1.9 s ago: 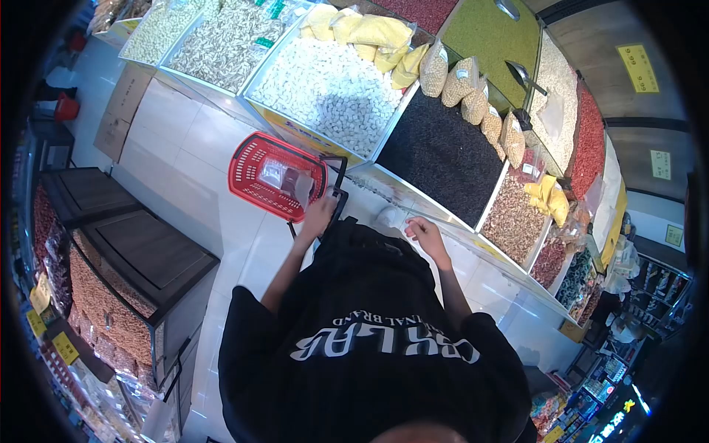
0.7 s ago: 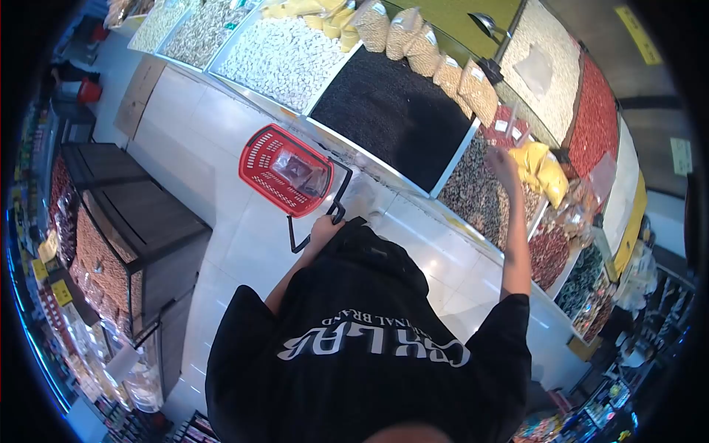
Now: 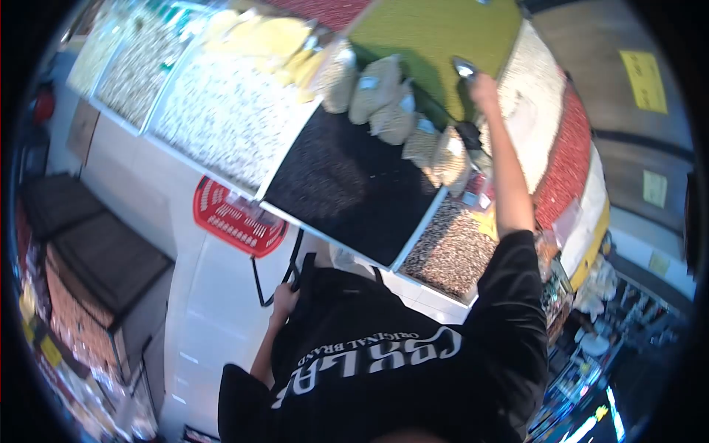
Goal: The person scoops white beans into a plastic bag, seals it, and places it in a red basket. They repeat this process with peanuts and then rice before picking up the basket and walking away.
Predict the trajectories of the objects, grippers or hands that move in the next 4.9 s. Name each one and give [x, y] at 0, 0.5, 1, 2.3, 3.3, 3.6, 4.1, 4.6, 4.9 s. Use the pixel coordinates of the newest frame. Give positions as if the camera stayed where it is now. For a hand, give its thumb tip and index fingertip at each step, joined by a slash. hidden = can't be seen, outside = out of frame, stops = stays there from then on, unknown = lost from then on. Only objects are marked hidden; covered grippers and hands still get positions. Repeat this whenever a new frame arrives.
red shopping basket: [238, 216] [268, 234] [300, 253] [317, 262] stops
metal scoop: [465, 70] [524, 94] [559, 219] [548, 173] [577, 175] [578, 167] [578, 173] [548, 149] [582, 163]
clear zip bag: [518, 102] [518, 102] [518, 102] [518, 102] [546, 140] [556, 153] [551, 141] [537, 130] [541, 134]
left hand: [304, 287]/[297, 293] [323, 291]/[315, 295] [343, 283]/[335, 293] [454, 225]/[449, 233] [571, 142]/[569, 142] [576, 156]/[576, 158] [567, 135]/[564, 132] [548, 124]/[552, 121] [554, 129]/[562, 126]
right hand: [472, 82]/[474, 82] [530, 113]/[526, 112] [561, 236]/[555, 242] [550, 197]/[543, 209] [586, 207]/[577, 213] [591, 193]/[585, 201] [590, 194]/[588, 198] [556, 178]/[547, 180] [600, 197]/[591, 198]

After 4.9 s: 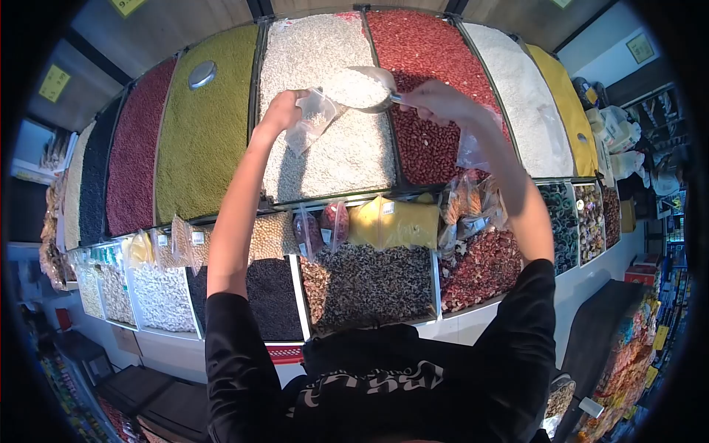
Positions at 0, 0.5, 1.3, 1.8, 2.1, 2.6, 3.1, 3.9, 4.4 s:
metal scoop: [362, 89] [356, 77] [371, 132] stops
clear zip bag: [311, 120] [314, 116] [337, 220] [356, 301] [345, 305] [341, 311] [335, 307] [350, 312] [350, 314]
left hand: [292, 112]/[307, 92] [289, 110]/[301, 91] [288, 233]/[297, 210] [335, 318]/[335, 316] [325, 316]/[326, 310] [322, 322]/[320, 315] [364, 316]/[362, 314] [354, 317]/[353, 316] [348, 319]/[348, 317]
right hand: [403, 95]/[405, 108] [380, 78]/[395, 81] [372, 224]/[371, 217] [389, 298]/[387, 297] [368, 318]/[366, 317] [371, 315]/[371, 309] [371, 314]/[373, 307] [364, 313]/[365, 305] [361, 319]/[359, 310]

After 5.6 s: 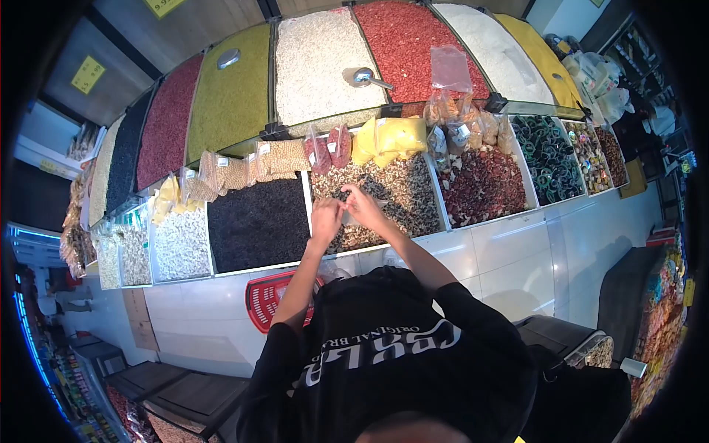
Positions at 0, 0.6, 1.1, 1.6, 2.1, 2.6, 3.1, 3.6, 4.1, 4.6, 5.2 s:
red shopping basket: [273, 301] [273, 301] [273, 301] [273, 301] [273, 301] [273, 301] [273, 301] [273, 301] [273, 301] [275, 304] [312, 295]
clear zip bag: [345, 216] [346, 216] [363, 197] [339, 172] [360, 165] [365, 208] [360, 211] [307, 244] [304, 295] [323, 297] [323, 297]
left hand: [342, 208]/[341, 207] [344, 209]/[342, 207] [349, 188]/[344, 189] [346, 185]/[343, 171] [365, 195]/[356, 173] [366, 188]/[366, 181] [345, 203]/[343, 201] [245, 267]/[243, 268] [269, 311]/[269, 312] [323, 299]/[322, 301] [362, 302]/[358, 309]
right hand: [349, 206]/[344, 189] [351, 205]/[346, 194] [405, 190]/[409, 172] [354, 192]/[355, 173] [348, 186]/[356, 172] [367, 198]/[364, 192] [358, 200]/[358, 197] [351, 188]/[344, 193] [370, 261]/[371, 267] [403, 279]/[404, 280] [472, 177]/[471, 179]

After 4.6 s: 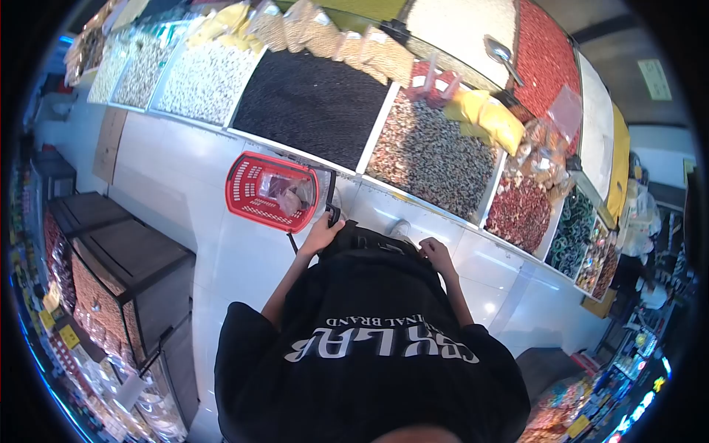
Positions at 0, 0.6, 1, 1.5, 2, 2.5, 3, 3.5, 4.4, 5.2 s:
red shopping basket: [271, 192] [312, 202] [314, 202] [326, 202] [369, 221] [404, 233] stops
metal scoop: [498, 52] [498, 52] [497, 53] [497, 44] [571, 141] [574, 155] [561, 120] [572, 127] [584, 100] [559, 103]
clear zip bag: [565, 112] [565, 112] [565, 112] [565, 112] [565, 112] [565, 112] [565, 112] [565, 111] [574, 103] [566, 90]
left hand: [342, 219]/[335, 220] [367, 240]/[358, 244] [389, 238]/[380, 243] [399, 235]/[391, 242] [423, 245]/[415, 253] [451, 270]/[439, 271] [472, 233]/[465, 225] [589, 97]/[591, 93] [601, 102]/[600, 103] [585, 86]/[591, 83]
right hand: [423, 244]/[421, 245] [535, 207]/[532, 206] [516, 83]/[520, 79] [523, 61]/[520, 63] [594, 180]/[590, 173] [595, 176]/[591, 184] [579, 126]/[576, 130] [596, 146]/[589, 155] [618, 114]/[618, 118] [590, 121]/[584, 126]

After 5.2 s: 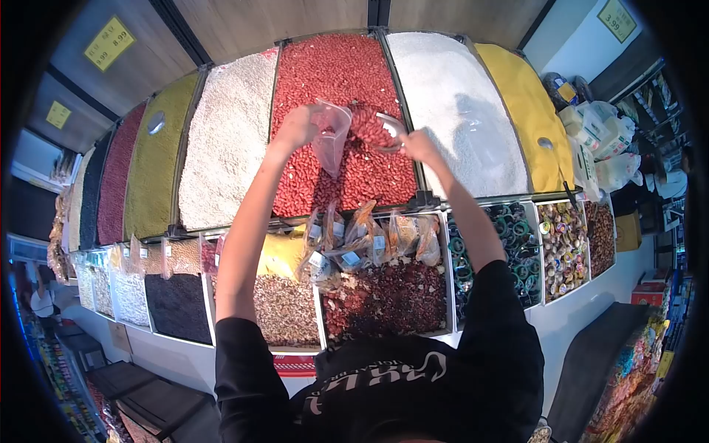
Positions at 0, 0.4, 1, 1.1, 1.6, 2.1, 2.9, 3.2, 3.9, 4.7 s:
metal scoop: [380, 132] [376, 97] [376, 129] [373, 142] [380, 152] stops
clear zip bag: [331, 138] [332, 139] [336, 134] [336, 135] [391, 260] [373, 307] [359, 305] [372, 307] [369, 310] [364, 310]
left hand: [314, 128]/[326, 107] [324, 121]/[333, 107] [317, 122]/[326, 109] [318, 126]/[328, 114] [349, 274]/[353, 263] [364, 326]/[361, 321] [333, 314]/[328, 308] [374, 329]/[373, 323] [377, 318]/[375, 316] [364, 319]/[362, 317]
right hand: [398, 135]/[401, 147] [387, 85]/[412, 96] [392, 132]/[395, 117] [376, 135]/[384, 105] [425, 283]/[425, 273] [414, 319]/[414, 315] [383, 318]/[389, 312] [380, 315]/[388, 306] [383, 315]/[390, 306] [378, 320]/[382, 309]

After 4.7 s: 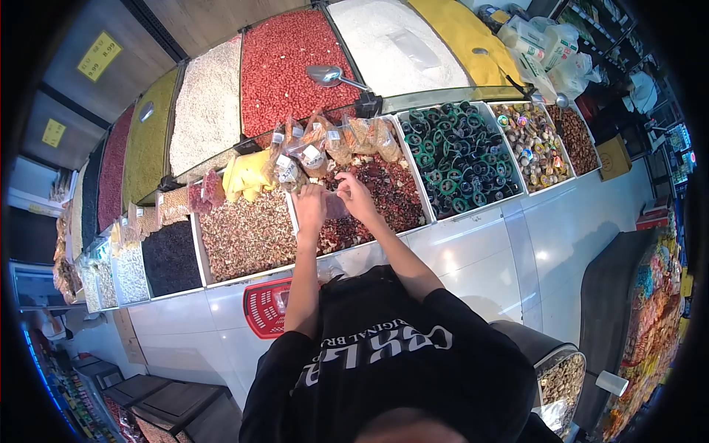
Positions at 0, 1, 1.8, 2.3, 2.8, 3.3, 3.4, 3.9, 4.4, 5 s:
right hand: [339, 192]/[339, 176] [327, 196]/[323, 182] [345, 191]/[343, 182] [355, 191]/[351, 180] [347, 197]/[343, 184] [339, 200]/[333, 185] [338, 200]/[332, 184] [335, 199]/[331, 182] [331, 201]/[326, 185] unknown

